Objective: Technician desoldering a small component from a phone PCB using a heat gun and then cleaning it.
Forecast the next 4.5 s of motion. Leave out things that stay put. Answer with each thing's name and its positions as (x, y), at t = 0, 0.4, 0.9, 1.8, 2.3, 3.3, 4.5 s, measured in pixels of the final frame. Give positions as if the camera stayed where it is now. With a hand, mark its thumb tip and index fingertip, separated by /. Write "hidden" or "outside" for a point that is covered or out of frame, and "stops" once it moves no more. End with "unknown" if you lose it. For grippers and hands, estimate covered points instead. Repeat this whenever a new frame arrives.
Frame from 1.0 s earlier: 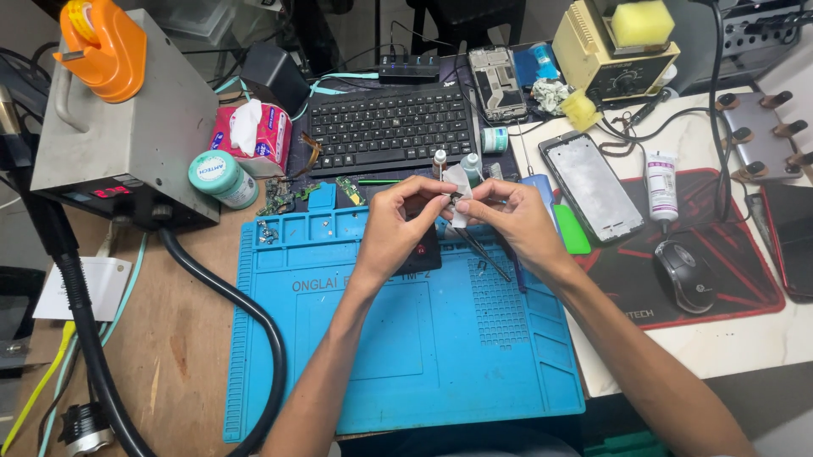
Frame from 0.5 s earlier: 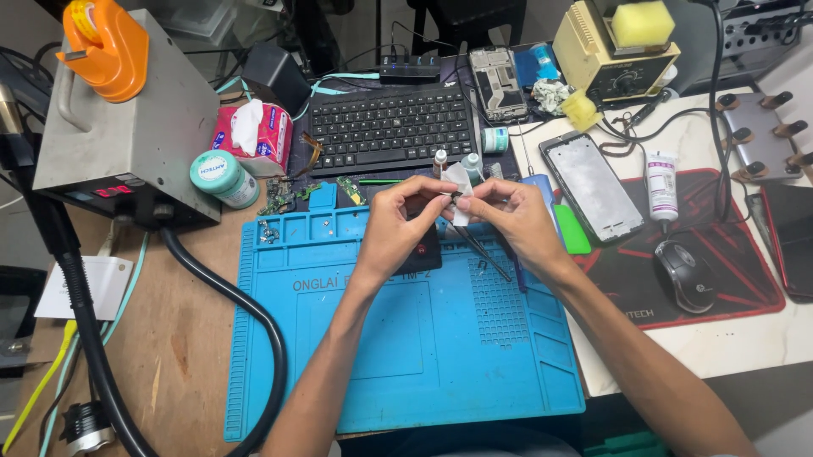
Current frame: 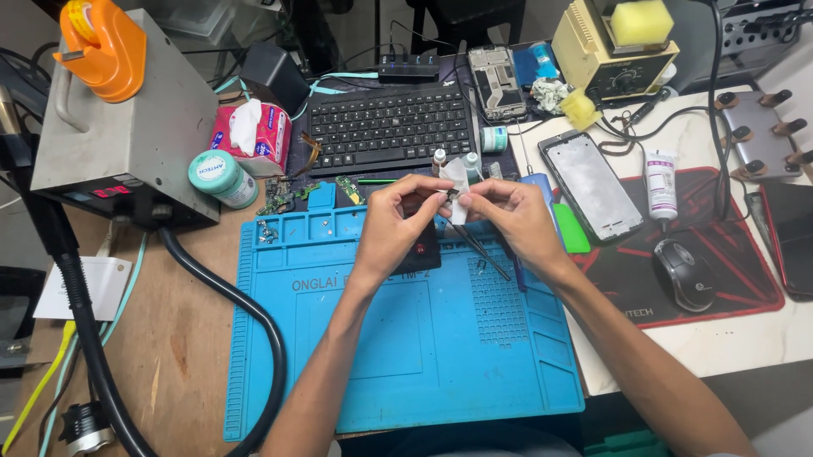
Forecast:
small black circuit board: (453, 194) (450, 189) (450, 188) (449, 185) (457, 199) (486, 212) (474, 258)
crumpled white tissue: (457, 188) (463, 181) (470, 178) (464, 181) (467, 186) (496, 260) (491, 278)
left hand: (445, 198)/(457, 180) (442, 193)/(451, 173) (441, 192)/(447, 171) (439, 189)/(441, 163) (446, 200)/(452, 180) (472, 229)/(477, 203) (479, 273)/(452, 253)
right hand: (460, 198)/(458, 196) (472, 182)/(467, 184) (481, 180)/(479, 177) (476, 181)/(465, 187) (483, 184)/(492, 204) (489, 219)/(497, 195) (485, 258)/(485, 240)

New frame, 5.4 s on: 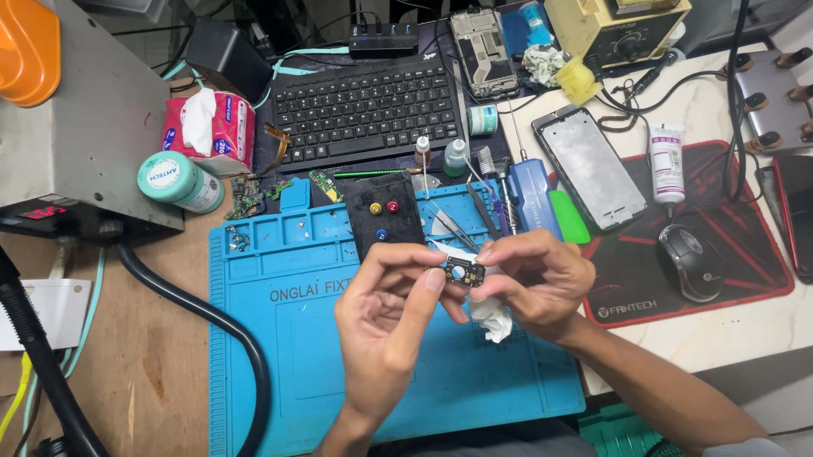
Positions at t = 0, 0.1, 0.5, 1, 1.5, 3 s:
small black circuit board: (464, 272) (466, 269) (479, 279) (479, 284) (478, 288) (475, 295)
left hand: (440, 275)/(440, 265) (441, 268)/(449, 261) (463, 267)/(477, 265) (463, 268)/(479, 267) (465, 268)/(481, 267) (464, 279)/(481, 263)
right hand: (476, 291)/(490, 257) (476, 293)/(493, 257) (478, 308)/(506, 276) (479, 308)/(508, 284) (480, 316)/(501, 292) (470, 326)/(498, 306)

